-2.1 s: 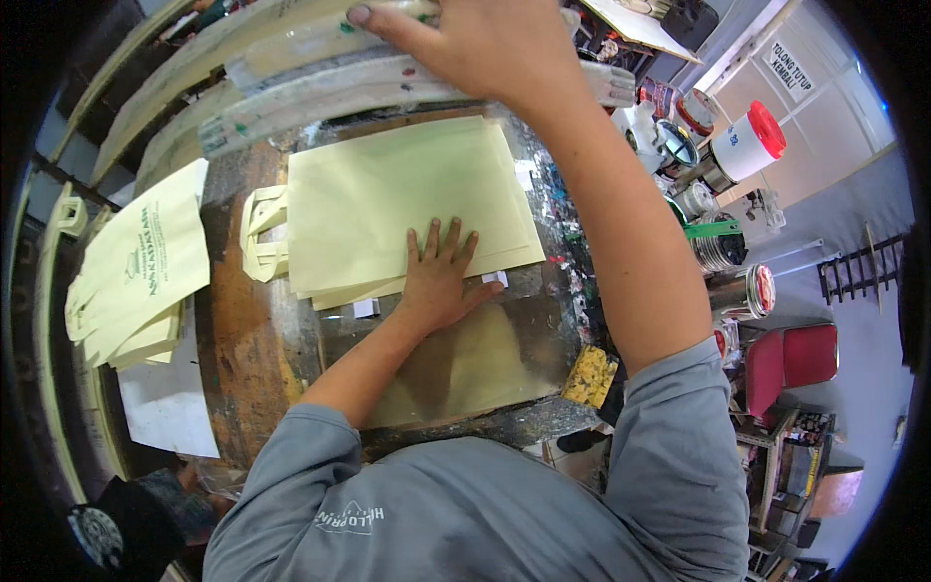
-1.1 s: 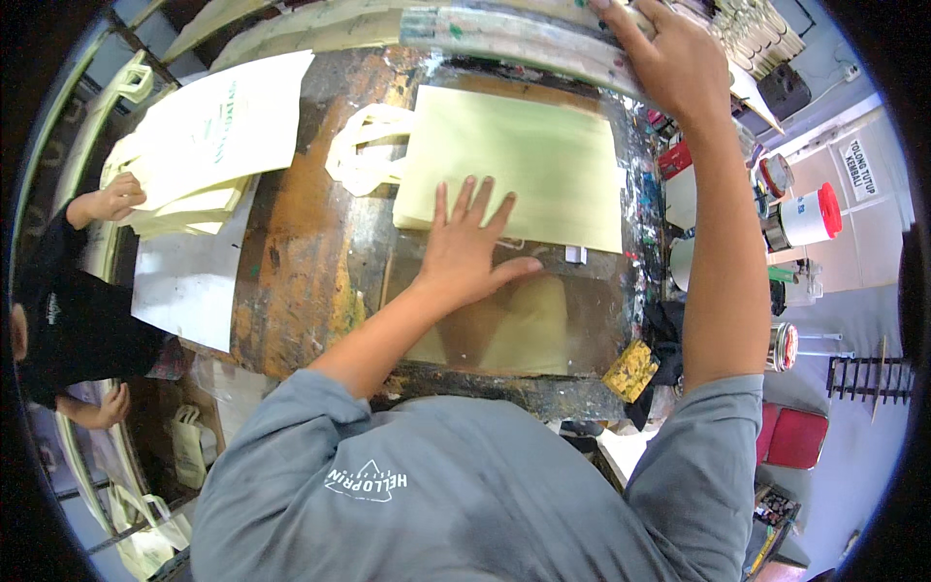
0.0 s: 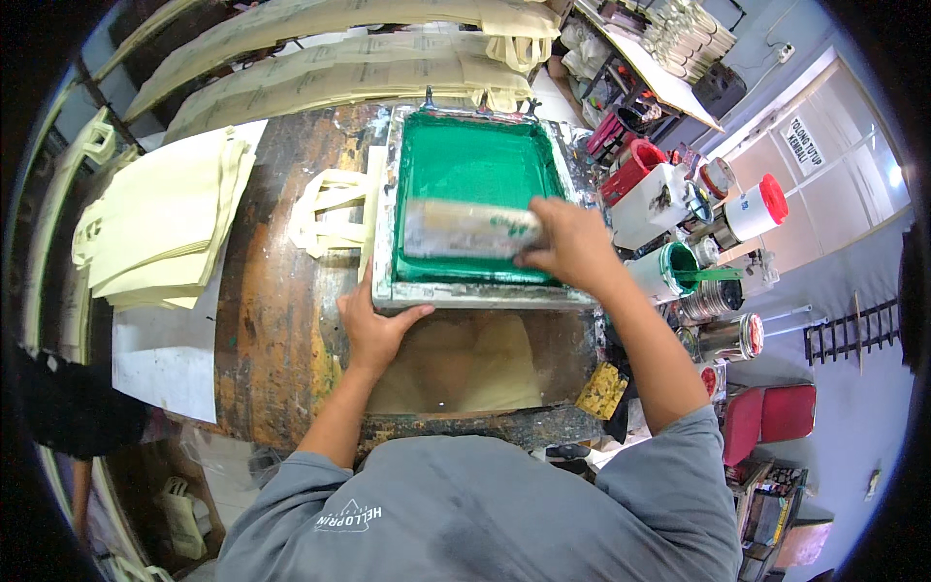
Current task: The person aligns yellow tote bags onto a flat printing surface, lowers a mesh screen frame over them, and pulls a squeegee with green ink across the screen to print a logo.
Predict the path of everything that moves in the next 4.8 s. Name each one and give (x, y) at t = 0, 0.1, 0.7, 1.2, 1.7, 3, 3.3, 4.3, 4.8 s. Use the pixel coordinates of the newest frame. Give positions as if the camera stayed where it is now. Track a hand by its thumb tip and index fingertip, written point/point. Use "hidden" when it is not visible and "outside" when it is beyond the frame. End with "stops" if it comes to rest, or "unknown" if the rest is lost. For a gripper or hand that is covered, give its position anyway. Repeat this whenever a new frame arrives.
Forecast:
mesh screen frame with green ink: (480, 201) (475, 203) (481, 211) (486, 211) (486, 211) (506, 134) (501, 127) (463, 109) (482, 204)
wooden squeegee: (477, 230) (470, 266) (463, 131) (475, 172) (467, 261) (498, 80) (493, 78) (480, 192) (475, 229)
yellow tote bag: (356, 212) (356, 212) (356, 212) (356, 212) (356, 212) (265, 217) (177, 317) (217, 372) (217, 372)
yellow tote bag: hidden hidden hidden hidden hidden (510, 218) (510, 218) (465, 225) (351, 216)
left hand: (430, 311)/(374, 259) (428, 321)/(372, 268) (416, 318)/(365, 261) (480, 176)/(445, 166) (443, 296)/(413, 254) (132, 183)/(128, 190) (63, 258)/(61, 257) (521, 327)/(496, 266) (424, 315)/(373, 262)
right hand: (520, 260)/(536, 223) (515, 282)/(527, 250) (494, 147)/(497, 118) (500, 188)/(499, 161) (502, 279)/(511, 253) (516, 78)/(561, 83) (512, 61)/(551, 82) (520, 59)/(572, 96) (519, 257)/(531, 220)

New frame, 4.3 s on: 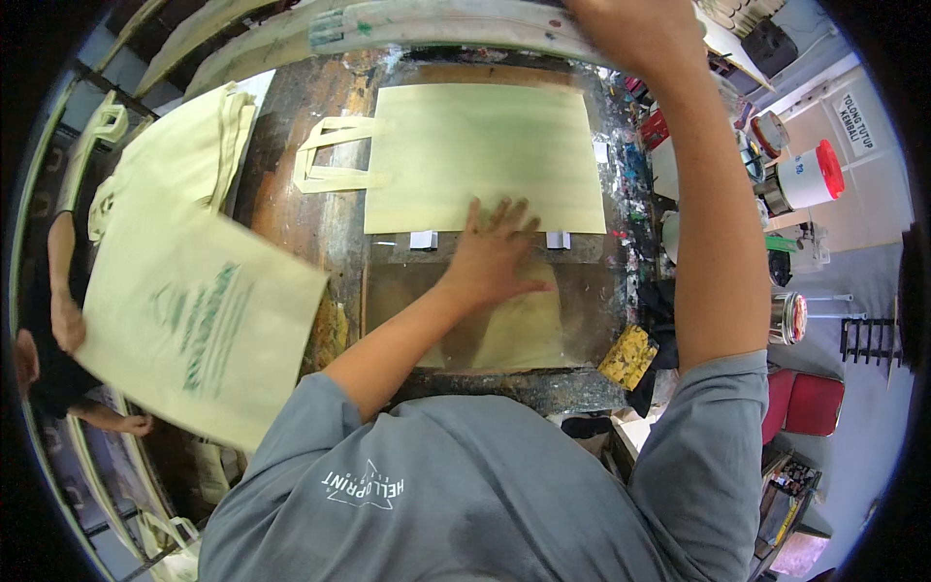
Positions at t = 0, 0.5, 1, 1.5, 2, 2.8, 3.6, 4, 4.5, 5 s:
mesh screen frame with green ink: (465, 29) (503, 137) (495, 148) (495, 143) (494, 141) (490, 139) (491, 149) (495, 146) stops
wooden squeegee: (492, 121) (492, 164) (485, 206) (485, 144) (498, 203) (503, 183) (502, 106) (480, 75) (491, 54) (481, 50)
yellow tote bag: (483, 160) (352, 146) stops
left hand: (543, 276)/(518, 206) (436, 259)/(381, 202) (437, 278)/(380, 214) (441, 265)/(383, 203) (443, 269)/(383, 206) (443, 268)/(383, 206) (441, 285)/(380, 214) (441, 281)/(380, 211) (438, 281)/(382, 214) (467, 128)/(428, 60)
right hand: outside/(594, 10) (543, 197)/(557, 155) (544, 226)/(545, 183) (541, 181)/(547, 129) (547, 225)/(550, 181) (551, 198)/(549, 162) (538, 95)/(527, 70) (520, 70)/(507, 42) (529, 64)/(523, 38) (525, 66)/(521, 36)

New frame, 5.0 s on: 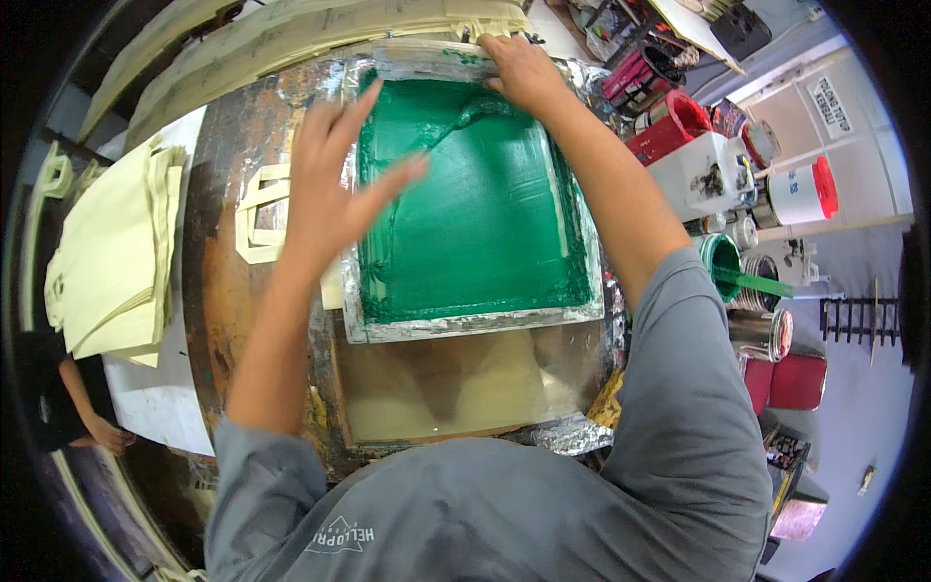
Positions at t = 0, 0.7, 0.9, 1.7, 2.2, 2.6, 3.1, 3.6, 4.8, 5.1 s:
mesh screen frame with green ink: (468, 201) (468, 201) (468, 201) (472, 205) (493, 188) (465, 96) (440, 74) (424, 70) (458, 88) (464, 78)
wooden squeegee: (433, 64) (464, 127) (466, 217) (455, 290) (460, 203) (459, 10) outside outside (447, 14) outside
yellow tote bag: (265, 212) (265, 212) (265, 212) (265, 212) (265, 212) (451, 192) (254, 204) (113, 333) hidden hidden
yellow tote bag: hidden hidden hidden hidden hidden hidden hidden hidden (107, 246) (75, 185)
left hand: (425, 188)/(370, 98) (466, 141)/(422, 113) (472, 234)/(421, 211) (386, 345)/(332, 293) (340, 295)/(266, 241) (357, 267)/(328, 256) (116, 230)/(116, 225) (49, 369)/(37, 378) (150, 194)/(148, 199) (80, 166)/(78, 175)
right hand: (486, 79)/(481, 44) (510, 149)/(507, 124) (516, 234)/(511, 210) (519, 303)/(500, 273) (496, 240)/(557, 180) outside/(612, 55) outside outside (539, 18)/(596, 14) outside/(597, 4)

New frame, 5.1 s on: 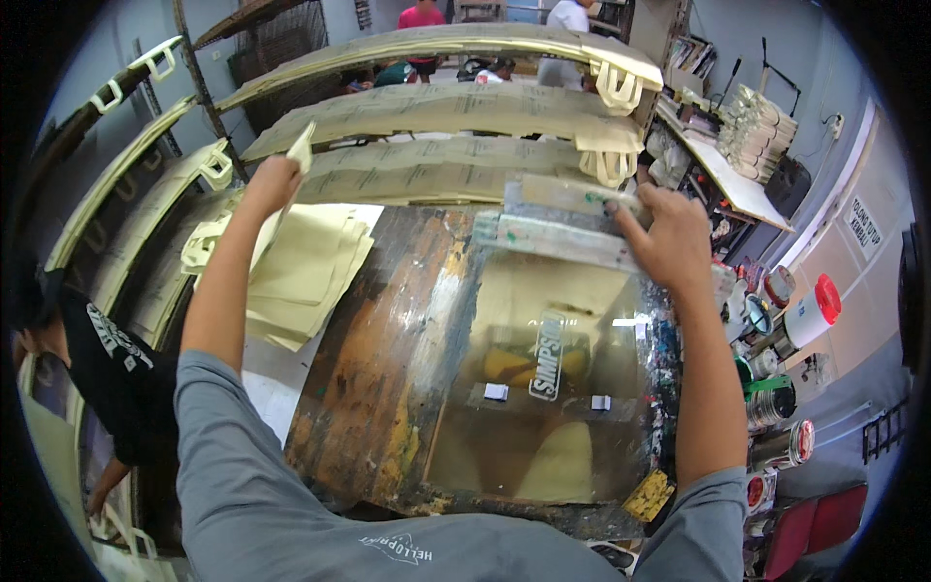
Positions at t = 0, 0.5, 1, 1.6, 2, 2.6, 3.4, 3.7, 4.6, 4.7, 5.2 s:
mesh screen frame with green ink: (582, 244) (586, 230) (594, 242) (581, 239) (553, 230) (561, 320) (561, 335) stops
wooden squeegee: (579, 201) (581, 190) (588, 200) (561, 207) (562, 266) (560, 333) (550, 249) (560, 239) (558, 324) (555, 358) (543, 383)
yellow tote bag: (284, 189) (484, 311) (549, 322) (554, 336) (555, 333) (458, 298) stops
left hand: (301, 180)/(294, 185) (568, 319)/(567, 318) (607, 311)/(607, 291) (555, 313)/(562, 257) (557, 310)/(551, 252) (500, 411)/(465, 353) (487, 425)/(454, 364) (552, 275)/(527, 218) (559, 333)/(525, 310) (552, 368)/(518, 345) (483, 417)/(458, 375)
right hand: (614, 207)/(643, 207) (607, 187)/(638, 197) (610, 186)/(646, 221) (613, 191)/(639, 216) (610, 192)/(640, 221) (603, 364)/(615, 329) (584, 262)/(582, 235) (590, 247)/(588, 224) (590, 346)/(590, 320) (588, 378)/(587, 351) (575, 401)/(576, 379)

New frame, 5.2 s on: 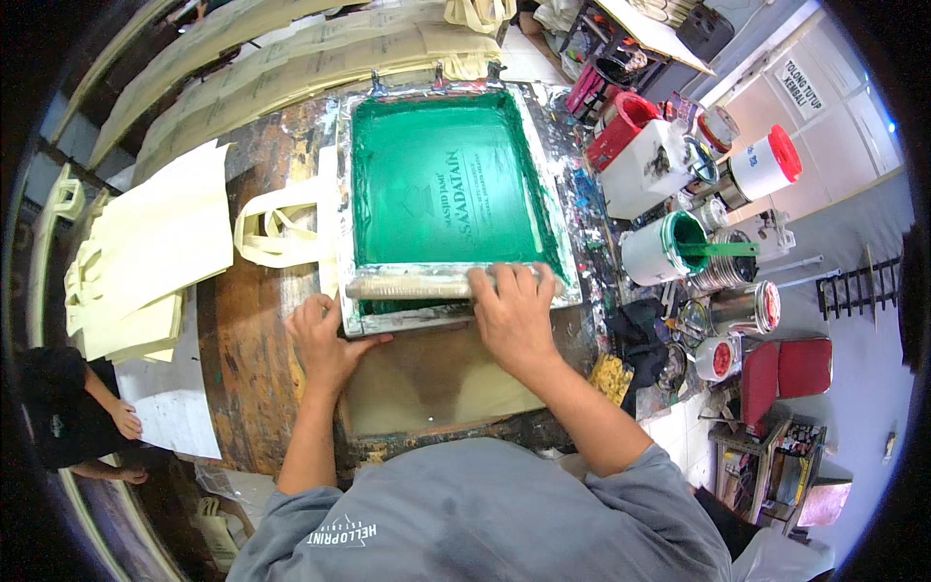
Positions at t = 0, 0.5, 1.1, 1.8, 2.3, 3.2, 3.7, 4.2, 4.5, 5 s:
mesh screen frame with green ink: (448, 204) (440, 134) (444, 67) (455, 71) (426, 82) (445, 193) (454, 209) stops
wooden squeegee: (436, 285) (394, 75) (404, 9) hidden hidden (445, 262) (417, 123) (432, 96) (436, 163) (447, 256)
yellow tote bag: (303, 221) (433, 224) (423, 196) (128, 324) (176, 330) (176, 330) hidden hidden hidden hidden
yellow tote bag: hidden hidden (391, 280) (391, 280) (436, 212) (299, 215) stops
left hand: (386, 339)/(342, 300) (359, 269)/(313, 257) (300, 148)/(290, 150) (57, 268)/(51, 263) (498, 342)/(475, 283) (407, 332)/(338, 280) (405, 347)/(339, 289) (429, 102)/(395, 86) (432, 172)/(390, 162) (432, 298)/(382, 251)
right hand: (484, 295)/(477, 270) (442, 80)/(506, 61) outside/(520, 11) outside/(519, 5) outside/(490, 6) (506, 281)/(506, 243) (463, 128)/(456, 97) (462, 111)/(457, 80) (476, 175)/(471, 147) (494, 265)/(486, 242)

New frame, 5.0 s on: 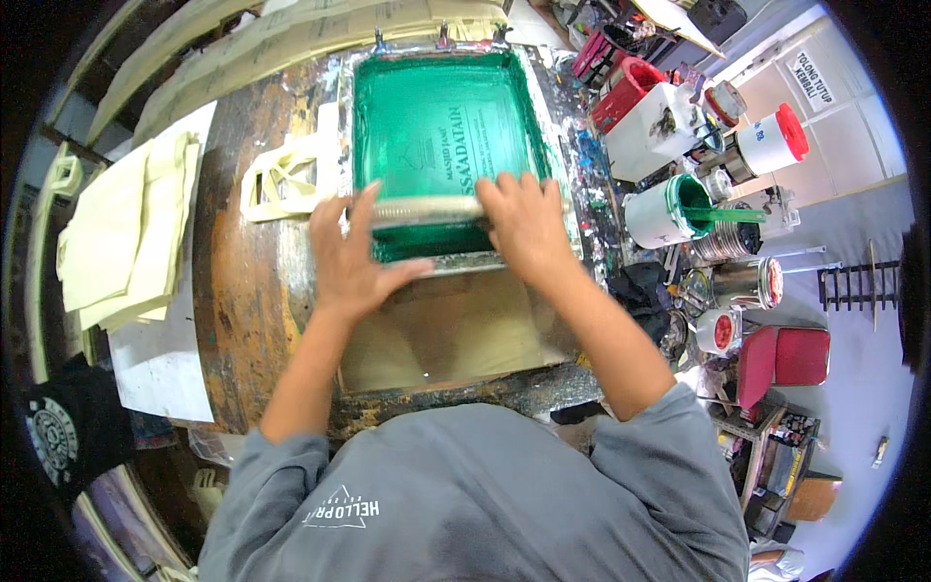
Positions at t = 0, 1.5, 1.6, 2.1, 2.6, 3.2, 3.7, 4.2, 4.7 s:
mesh screen frame with green ink: (451, 157) (449, 43) (430, 33) (429, 28) (436, 137) (448, 157) stops
wooden squeegee: (444, 211) outside outside (409, 58) (420, 120) (441, 190) (420, 54) (420, 69) (437, 191)
yellow tote bag: (303, 175) (222, 176) (155, 197) (153, 206) stops
yellow tote bag: hidden (483, 163) (483, 163) (440, 162) (294, 177) stops
left hand: (428, 251)/(377, 202) (92, 208)/(96, 211) (54, 264)/(47, 261) (505, 295)/(487, 221) (378, 220)/(331, 176) (401, 300)/(332, 244) (370, 256)/(306, 193) (417, 71)/(377, 71) (431, 205)/(388, 193)
right hand: (492, 220)/(484, 196) outside outside outside (490, 138)/(497, 86) (493, 190)/(494, 161) (465, 67)/(469, 37) (445, 79)/(438, 47) (478, 207)/(473, 172)

